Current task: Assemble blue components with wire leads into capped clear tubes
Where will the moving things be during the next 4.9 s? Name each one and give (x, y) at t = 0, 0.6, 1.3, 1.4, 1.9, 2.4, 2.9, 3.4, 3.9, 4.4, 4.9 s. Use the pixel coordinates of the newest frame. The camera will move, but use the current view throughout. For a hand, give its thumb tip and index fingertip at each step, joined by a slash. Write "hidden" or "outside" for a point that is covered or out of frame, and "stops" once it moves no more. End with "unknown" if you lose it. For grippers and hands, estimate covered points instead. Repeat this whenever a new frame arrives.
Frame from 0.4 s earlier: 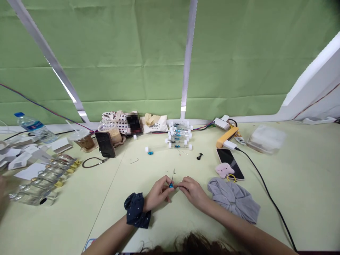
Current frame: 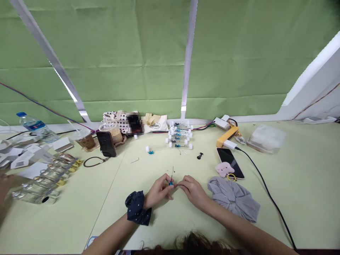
blue component with wire lead: (171, 183) (170, 183) (162, 164) (161, 161) (163, 156) (165, 154) stops
small metal hex key: hidden hidden (167, 163) (165, 160) (167, 156) (169, 154) stops
left hand: (174, 186)/(172, 184) (173, 186)/(171, 183) (164, 167)/(163, 163) (165, 163)/(163, 160) (168, 158)/(163, 157) (167, 157)/(165, 155) (168, 157)/(164, 155) stops
right hand: (181, 185)/(177, 187) (181, 185)/(177, 187) (170, 164)/(166, 165) (169, 160)/(165, 161) (170, 156)/(166, 157) (171, 154)/(167, 155) stops

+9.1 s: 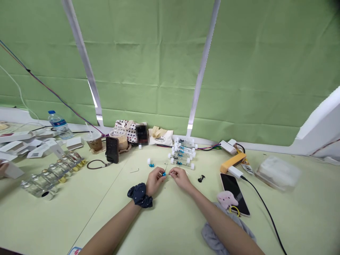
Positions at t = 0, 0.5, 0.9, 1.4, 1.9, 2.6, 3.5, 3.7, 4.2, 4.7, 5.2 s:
small metal hex key: (168, 174) (168, 174) (168, 173) (168, 174) (169, 174) hidden (178, 182) (178, 182) (178, 182) (178, 182) hidden
small black flanged knob: (200, 180) (200, 180) (200, 180) (200, 180) (200, 180) (200, 180) (193, 171) (192, 169) (177, 173) (174, 173) (169, 173)
left hand: (165, 176)/(165, 174) (165, 176)/(165, 173) (165, 174)/(165, 172) (165, 174)/(165, 173) (167, 174)/(166, 172) (165, 172)/(164, 170) (163, 169)/(163, 166) (162, 168)/(163, 167) (163, 170)/(165, 169) (165, 173)/(167, 170) (165, 174)/(166, 171)
right hand: (171, 174)/(169, 175) (171, 174)/(169, 175) (171, 173)/(169, 175) (170, 175)/(168, 177) (172, 175)/(170, 177) (179, 178)/(178, 179) (201, 179)/(195, 176) (196, 170)/(192, 171) (176, 170)/(177, 172) (174, 172)/(175, 170) (170, 175)/(173, 173)

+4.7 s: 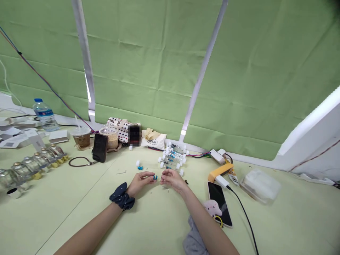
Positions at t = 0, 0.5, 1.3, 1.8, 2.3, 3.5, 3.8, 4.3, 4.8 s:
right hand: (162, 177)/(164, 175) (158, 180)/(161, 178) (156, 180)/(157, 179) (158, 176)/(158, 178) (156, 179)/(158, 178) (157, 176)/(158, 176) stops

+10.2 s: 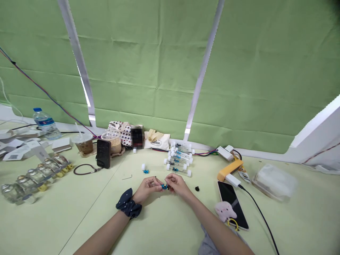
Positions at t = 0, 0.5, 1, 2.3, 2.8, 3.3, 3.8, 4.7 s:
left hand: (161, 187)/(158, 187) (160, 186)/(158, 186) (159, 184)/(157, 184) (159, 184)/(158, 184) (160, 184)/(158, 185) (163, 185)/(163, 185) (164, 187)/(167, 187) (143, 171)/(145, 166)
right hand: (166, 179)/(167, 181) (166, 179)/(166, 178) (165, 182)/(165, 179) (165, 181)/(166, 182) (164, 182)/(166, 184) (161, 189)/(160, 181) (165, 183)/(163, 182) (171, 183)/(170, 183)

